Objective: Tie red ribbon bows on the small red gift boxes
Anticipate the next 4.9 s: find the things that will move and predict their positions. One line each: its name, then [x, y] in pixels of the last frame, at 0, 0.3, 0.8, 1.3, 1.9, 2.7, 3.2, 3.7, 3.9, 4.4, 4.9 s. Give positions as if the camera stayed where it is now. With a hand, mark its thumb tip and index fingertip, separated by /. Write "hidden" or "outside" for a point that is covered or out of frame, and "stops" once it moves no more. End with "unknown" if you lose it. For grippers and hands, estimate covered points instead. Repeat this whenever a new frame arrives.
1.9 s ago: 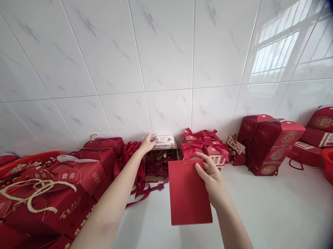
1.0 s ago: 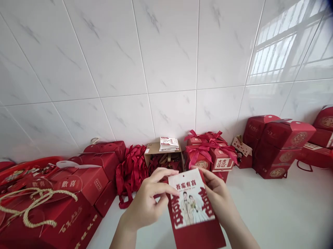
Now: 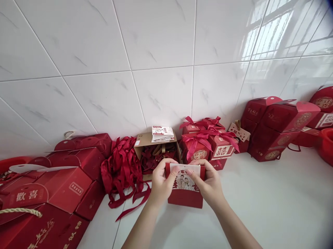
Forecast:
small red gift box: [185, 188] [187, 188] [187, 189] [186, 189] [186, 189] [186, 190] [182, 198] stops
white wedding couple card: [185, 177] [187, 180] [188, 180] [187, 182] [186, 182] [186, 183] [182, 190] [181, 183] stops
short dark red handle strap: hidden hidden hidden hidden [152, 166] [150, 161] [172, 166] [194, 215] [197, 221] outside outside
left hand: [178, 166]/[176, 165] [183, 173]/[185, 172] [172, 167]/[172, 164] [155, 163]/[157, 158] [155, 164]/[156, 162] [154, 157]/[156, 155] [157, 167]/[159, 161] [192, 212]/[196, 190] [190, 225]/[183, 183] [189, 234]/[189, 207] [198, 246]/outside
right hand: [188, 170]/[192, 168] [189, 173]/[193, 174] [190, 176]/[192, 175] [189, 177]/[195, 179] [188, 179]/[194, 179] [188, 177]/[194, 180] [187, 181]/[185, 181] [207, 185]/[197, 178] [200, 220]/[189, 208] [202, 242]/[205, 236] outside

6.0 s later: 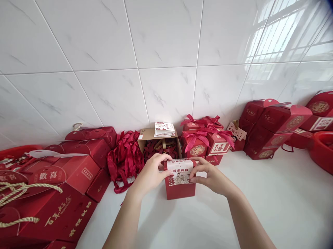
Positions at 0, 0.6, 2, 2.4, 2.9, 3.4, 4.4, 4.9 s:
small red gift box: [181, 183] [181, 185] [179, 185] [178, 185] [186, 184] [181, 184] [189, 191] [192, 193]
white wedding couple card: [180, 172] [180, 176] [178, 178] [178, 177] [183, 171] [184, 175] [192, 185] [192, 187]
short dark red handle strap: [193, 177] hidden hidden hidden hidden [171, 166] [180, 187] [181, 183]
left hand: [171, 171]/[174, 162] [173, 171]/[174, 172] [170, 173]/[171, 176] [176, 176]/[170, 176] [188, 175]/[178, 166] [174, 168]/[168, 166] [179, 183]/[187, 183] [186, 179]/[185, 184]
right hand: [190, 179]/[190, 181] [192, 177]/[191, 182] [182, 172]/[178, 175] [181, 167]/[186, 170] [186, 165]/[192, 169] [192, 163]/[195, 165] [197, 186]/[199, 187] [197, 186]/[200, 187]

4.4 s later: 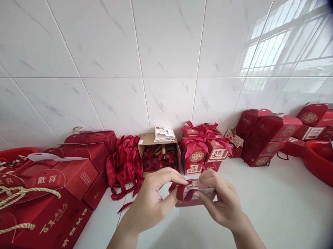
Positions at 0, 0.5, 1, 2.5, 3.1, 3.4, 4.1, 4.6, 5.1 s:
small red gift box: [191, 196] [192, 198] [193, 194] [192, 196] [188, 210] [184, 218] [188, 209] [255, 162] [254, 161]
white wedding couple card: [194, 190] [192, 192] [194, 189] [194, 191] [189, 200] [184, 206] [188, 200] [254, 154] [256, 154]
short dark red handle strap: [182, 192] [183, 188] [188, 195] [189, 188] [186, 180] [182, 177] [192, 183] [265, 144] hidden
left hand: [181, 188]/[189, 188] [187, 185]/[187, 189] [187, 189]/[193, 191] [188, 190]/[191, 164] [187, 186]/[189, 173] [187, 180]/[185, 181] [188, 183]/[194, 183] [177, 178]/[181, 169] [166, 170]/[166, 162]
right hand: [198, 191]/[200, 193] [198, 191]/[201, 192] [198, 189]/[200, 192] [196, 193]/[194, 188] [193, 187]/[199, 192] [187, 191]/[195, 194] [189, 186]/[184, 186] [258, 147]/[263, 147] [251, 172]/[270, 169]

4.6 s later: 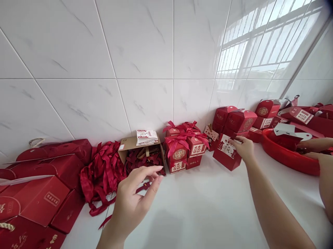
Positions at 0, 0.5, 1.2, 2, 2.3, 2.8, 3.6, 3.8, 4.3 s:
long red satin ribbon: hidden hidden [117, 205] outside hidden outside outside outside hidden
left hand: [157, 179]/[160, 170] [147, 174]/[147, 165] [124, 169]/[118, 161] outside outside outside outside outside outside
right hand: [229, 140]/[232, 140] [225, 162]/[239, 157] [192, 237]/[186, 217] outside outside outside outside/[120, 232] outside/[190, 239] outside

